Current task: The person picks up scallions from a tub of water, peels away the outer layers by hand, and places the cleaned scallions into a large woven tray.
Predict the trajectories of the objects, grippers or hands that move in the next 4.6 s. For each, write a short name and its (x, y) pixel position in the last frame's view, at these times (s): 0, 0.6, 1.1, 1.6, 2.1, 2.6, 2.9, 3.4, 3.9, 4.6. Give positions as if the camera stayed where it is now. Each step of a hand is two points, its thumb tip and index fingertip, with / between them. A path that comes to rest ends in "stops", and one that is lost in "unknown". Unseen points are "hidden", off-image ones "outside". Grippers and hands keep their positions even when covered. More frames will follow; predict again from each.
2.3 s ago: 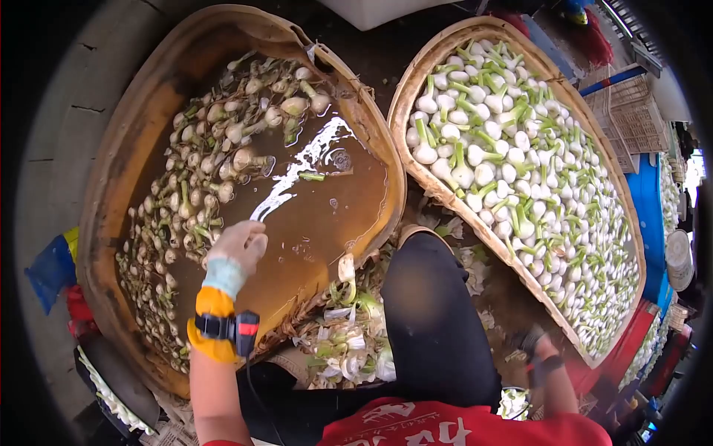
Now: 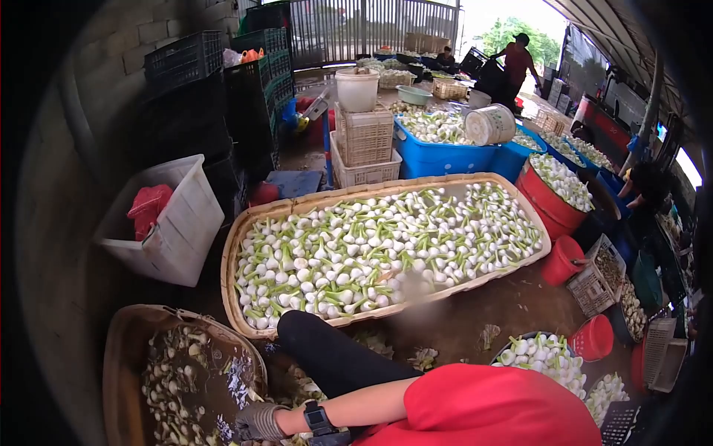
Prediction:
white scallion bulb with green stem: hidden hidden outside (215, 313) hidden hidden hidden hidden hidden hidden
white scallion bulb with green stem: hidden hidden outside outside outside outside outside outside outside (262, 438)

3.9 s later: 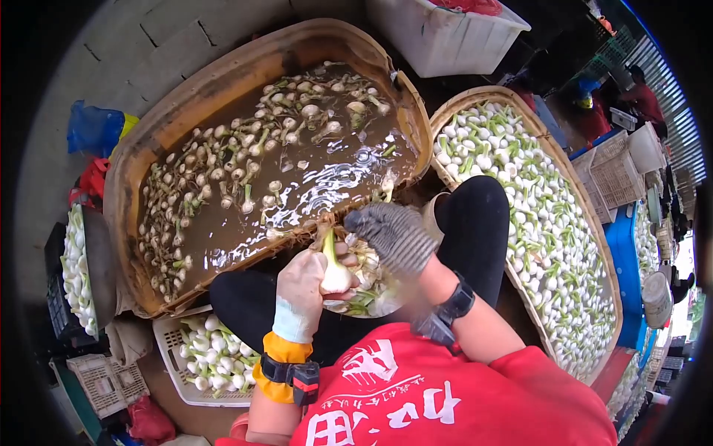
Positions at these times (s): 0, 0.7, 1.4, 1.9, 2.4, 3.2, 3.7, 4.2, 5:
white scallion bulb with green stem: (334, 273) (369, 228) hidden hidden hidden hidden hidden hidden hidden
white scallion bulb with green stem: (274, 234) (274, 234) (274, 234) (311, 210) (331, 208) (326, 245) (338, 273) (461, 142) hidden
left hand: (321, 258)/(339, 253) (330, 244)/(308, 216) (219, 232)/(222, 224) (304, 209)/(312, 211) (306, 208)/(332, 205) (303, 243)/(335, 252) (326, 254)/(354, 263) (348, 273)/(343, 251) (304, 165)/(328, 188)
right hand: (347, 227)/(354, 219) (384, 210)/(382, 207) (350, 237)/(356, 227) (351, 214)/(347, 207) (349, 216)/(343, 203) (336, 256)/(342, 254) (342, 231)/(339, 223) (442, 167)/(457, 156) (355, 216)/(359, 211)

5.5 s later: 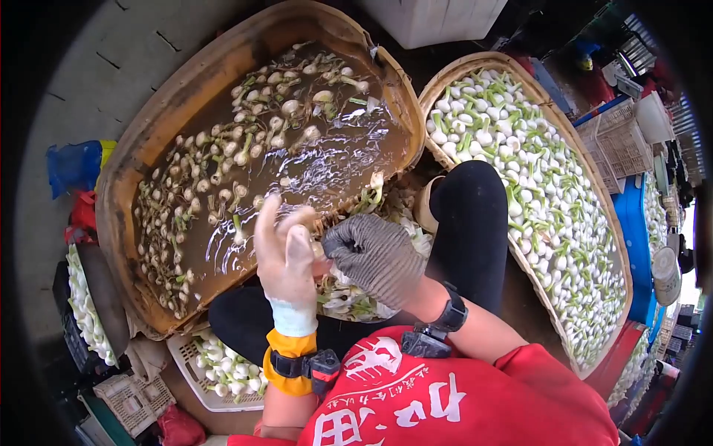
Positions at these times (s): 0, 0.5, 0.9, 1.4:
white scallion bulb with green stem: (317, 250) (310, 279) (333, 292) (337, 293)
left hand: (287, 222)/(287, 202) (276, 269)/(320, 258) (306, 280)/(339, 275) (320, 286)/(338, 281)
right hand: (336, 254)/(337, 247) (342, 163)/(344, 153) (331, 272)/(336, 257) (337, 272)/(340, 259)

